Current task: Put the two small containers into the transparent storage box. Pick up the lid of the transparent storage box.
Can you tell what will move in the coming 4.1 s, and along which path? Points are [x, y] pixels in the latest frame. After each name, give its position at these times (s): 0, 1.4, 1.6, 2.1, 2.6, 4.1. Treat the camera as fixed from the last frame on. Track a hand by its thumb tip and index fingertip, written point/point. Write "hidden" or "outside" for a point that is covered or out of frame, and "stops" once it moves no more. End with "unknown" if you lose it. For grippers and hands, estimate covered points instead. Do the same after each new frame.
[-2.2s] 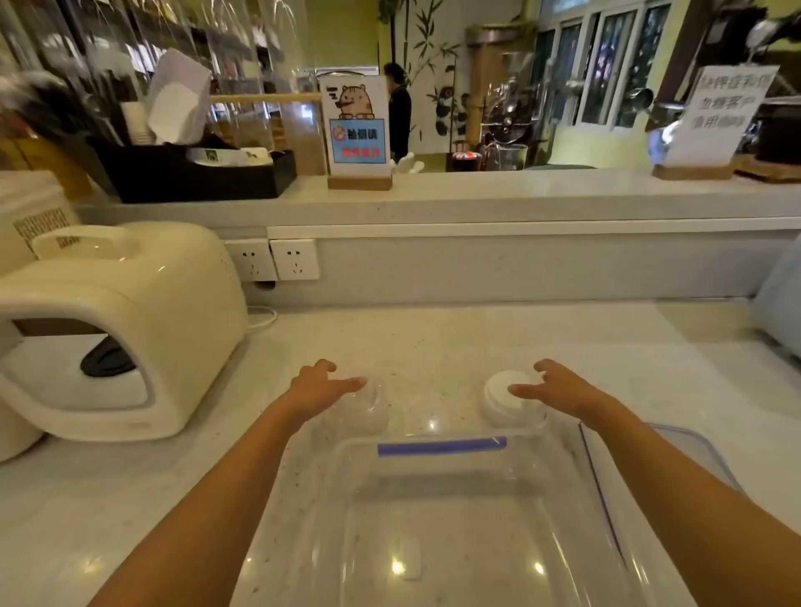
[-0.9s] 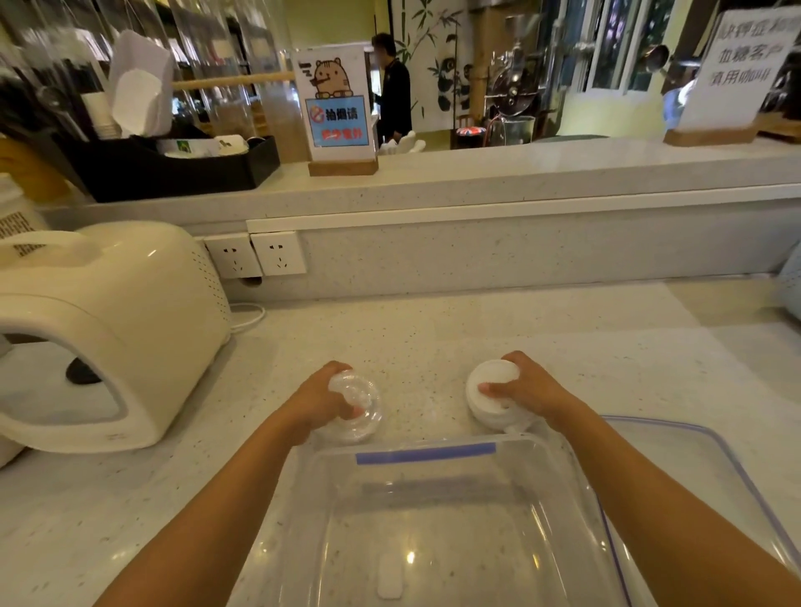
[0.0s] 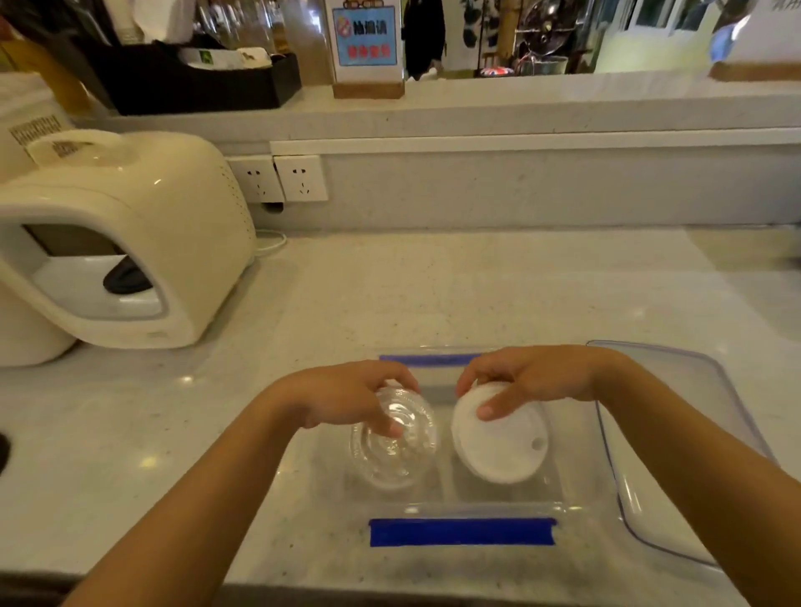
left hand: [408, 432]/[429, 394] [418, 452]/[421, 406] [420, 451]/[425, 401] [413, 448]/[420, 404] [415, 449]/[422, 406] [671, 441]/[602, 416]
right hand: [473, 416]/[451, 397] [474, 440]/[447, 374] [468, 455]/[452, 388] [478, 465]/[455, 390] [480, 459]/[456, 395] [716, 481]/[762, 434]

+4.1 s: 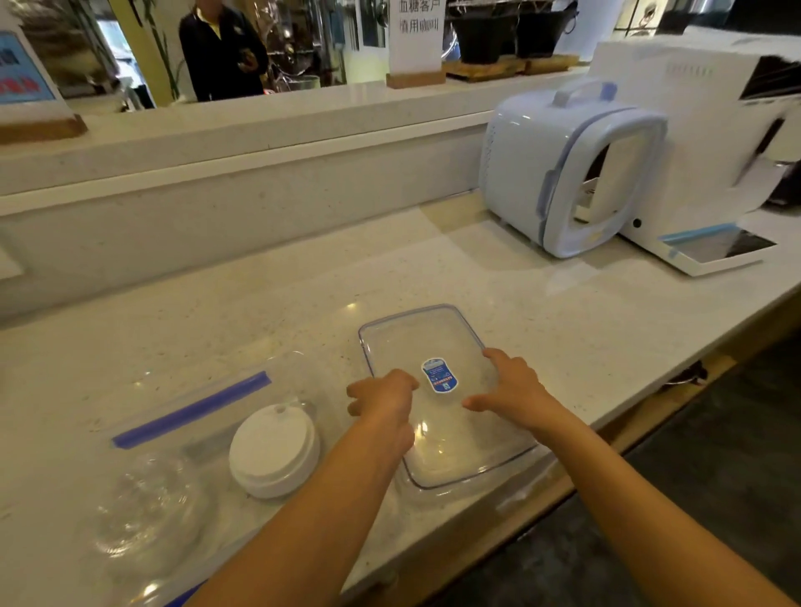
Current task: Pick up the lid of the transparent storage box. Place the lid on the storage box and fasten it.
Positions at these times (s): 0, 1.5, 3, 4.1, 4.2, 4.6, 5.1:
clear blue-rimmed storage box lid: [444, 388] [163, 322] [210, 463] [224, 434] stops
left hand: [418, 386]/[376, 388] outside [56, 553]/[5, 511] [158, 496]/[158, 434] [156, 497]/[156, 434] [167, 491]/[168, 442] [188, 590]/[172, 498]
right hand: [458, 401]/[480, 349] [334, 290]/[358, 207] [285, 396]/[296, 361] [212, 353]/[251, 371] [211, 356]/[244, 359] [174, 380]/[197, 372] [169, 378]/[196, 371]

